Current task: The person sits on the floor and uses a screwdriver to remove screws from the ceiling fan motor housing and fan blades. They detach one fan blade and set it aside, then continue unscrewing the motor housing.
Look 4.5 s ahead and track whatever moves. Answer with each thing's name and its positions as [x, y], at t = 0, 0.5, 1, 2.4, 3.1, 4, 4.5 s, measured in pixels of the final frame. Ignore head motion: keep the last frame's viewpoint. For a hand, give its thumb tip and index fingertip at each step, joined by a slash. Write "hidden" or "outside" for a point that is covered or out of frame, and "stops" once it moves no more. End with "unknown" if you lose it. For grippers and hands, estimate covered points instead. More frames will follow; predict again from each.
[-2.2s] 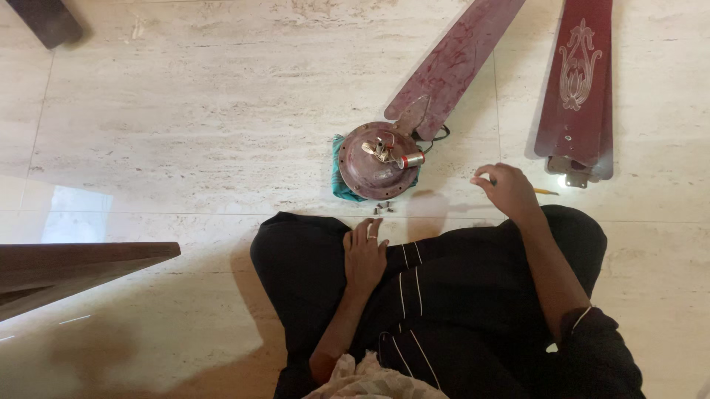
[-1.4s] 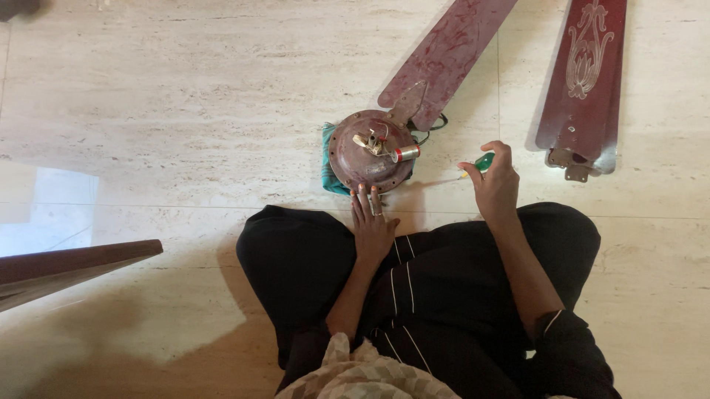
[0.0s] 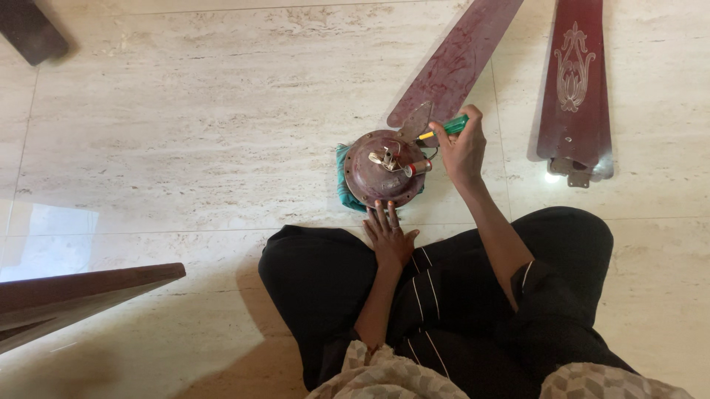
green-handled screwdriver: [440, 131] [421, 119] hidden [423, 134] hidden hidden hidden
left hand: [418, 231]/[387, 202] [419, 230]/[389, 201] [420, 231]/[391, 201] [422, 236]/[394, 208] [401, 147]/[403, 116] [396, 162]/[390, 162] [403, 160]/[401, 157]
right hand: [430, 125]/[462, 109] [404, 123]/[421, 111] [407, 117]/[416, 106] [420, 126]/[426, 130] [424, 136]/[428, 127] [415, 159]/[413, 161] [410, 149]/[407, 139]

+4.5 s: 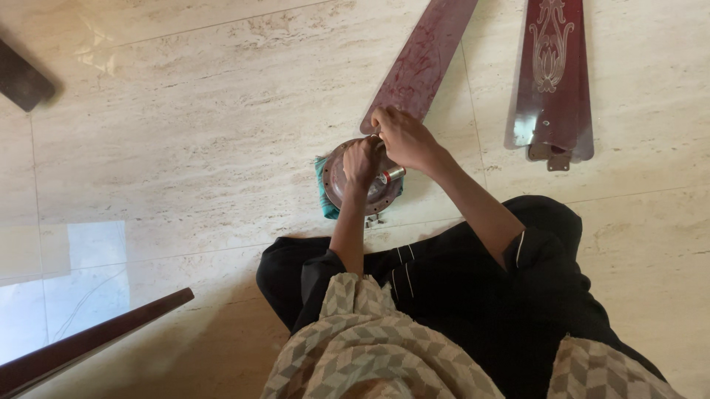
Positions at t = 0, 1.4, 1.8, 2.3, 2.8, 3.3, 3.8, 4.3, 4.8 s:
green-handled screwdriver: hidden [407, 131] [419, 140] [395, 127] [388, 128] [384, 134] [388, 129] [385, 138] [400, 133]
right hand: [383, 132]/[378, 123] [401, 128]/[422, 120] [412, 135]/[435, 132] [386, 132]/[394, 122] [373, 128]/[379, 121] [376, 139]/[374, 126] [378, 134]/[389, 120] [375, 146]/[373, 122] [415, 134]/[404, 121]

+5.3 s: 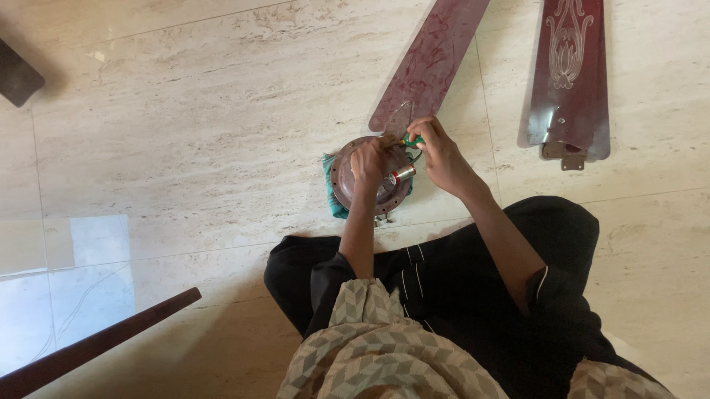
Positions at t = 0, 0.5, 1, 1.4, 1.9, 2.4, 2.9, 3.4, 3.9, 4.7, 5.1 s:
green-handled screwdriver: [409, 141] [409, 143] [403, 138] [397, 135] [390, 131] [394, 133] [396, 138] stops
left hand: [388, 150]/[393, 139] [391, 152]/[393, 141] [392, 149]/[391, 145] [389, 143]/[385, 148] [389, 141]/[387, 139] [385, 146]/[388, 144] [395, 145]/[392, 143] [389, 147]/[388, 148] [389, 149]/[387, 153] [391, 151]/[388, 153] [391, 149]/[390, 147]
right hand: [423, 146]/[411, 136] [427, 148]/[410, 139] [417, 145]/[400, 134] [371, 125]/[374, 123] [388, 125]/[375, 108] [397, 128]/[384, 109] [394, 133]/[387, 119] [378, 142]/[386, 122] [385, 142]/[375, 129] [387, 140]/[389, 131] [389, 143]/[389, 122]

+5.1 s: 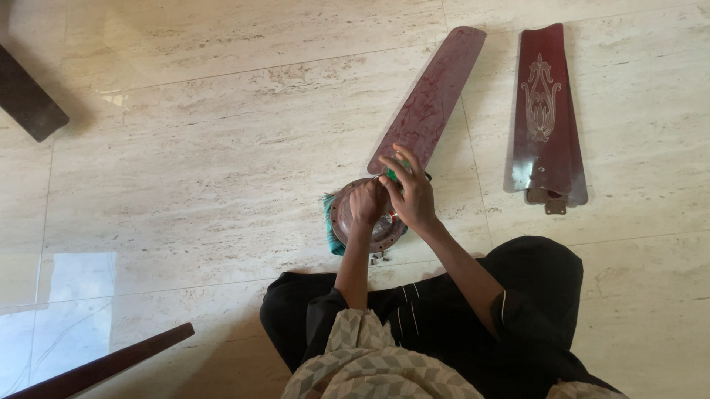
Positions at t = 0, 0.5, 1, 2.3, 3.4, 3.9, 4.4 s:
right hand: [384, 178]/[385, 159] [384, 179]/[382, 161] [388, 174]/[381, 159] [390, 195]/[385, 190] [388, 186]/[383, 179] [387, 193]/[380, 179] [387, 186]/[386, 179]

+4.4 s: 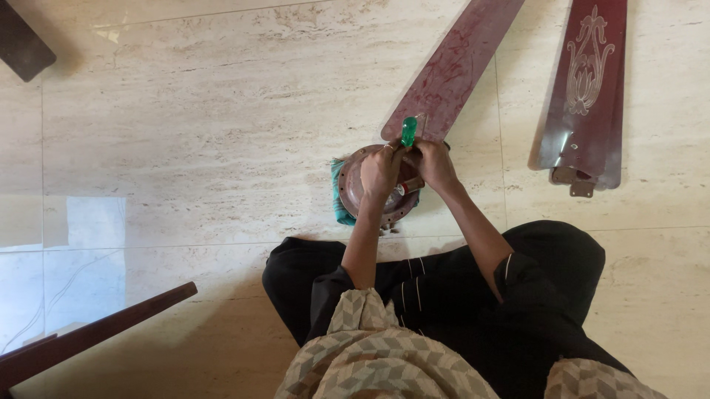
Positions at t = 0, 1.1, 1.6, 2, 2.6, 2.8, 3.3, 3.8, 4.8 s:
green-handled screwdriver: [407, 135] [410, 138] [410, 136] [410, 134] [410, 134] [409, 133] [410, 133] [410, 138] [404, 153]
right hand: [407, 152]/[406, 145] [407, 151]/[408, 144] [405, 151]/[406, 143] [405, 150]/[406, 141] [405, 149]/[406, 142] [405, 150]/[406, 143] [406, 149]/[406, 143] [414, 152]/[405, 128] [407, 152]/[394, 137]

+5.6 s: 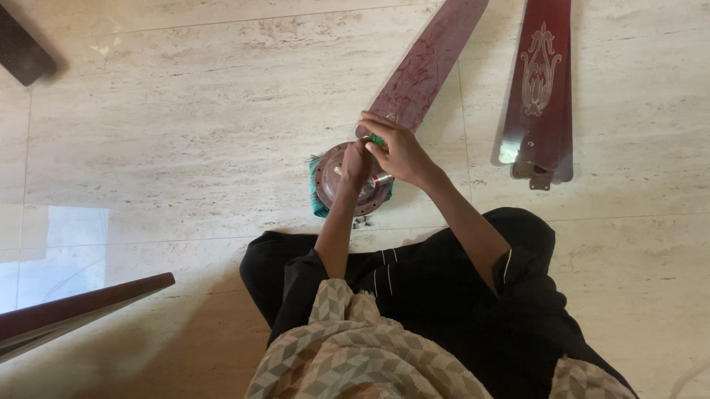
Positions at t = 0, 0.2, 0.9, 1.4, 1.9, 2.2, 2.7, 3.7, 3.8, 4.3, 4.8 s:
green-handled screwdriver: [376, 141] [375, 136] [377, 130] [377, 137] [371, 134] [374, 137] [379, 134] [354, 138] [353, 134] [355, 126] [362, 130]
left hand: [372, 147]/[376, 145] [370, 149]/[373, 145] [373, 146]/[374, 145] [372, 146]/[374, 146] [376, 146]/[373, 149] [370, 148]/[372, 148] [372, 142]/[372, 140] [360, 143]/[361, 144] [361, 143]/[362, 140] [362, 134]/[363, 136] [363, 140]/[364, 142]
right hand: [370, 145]/[361, 121] [370, 142]/[365, 126] [373, 135]/[368, 120] [378, 135]/[358, 122] [370, 133]/[359, 115] [366, 140]/[363, 131] [378, 142]/[376, 109] [466, 160]/[461, 154] [473, 167]/[472, 165] [404, 203]/[403, 200] [375, 135]/[385, 100]

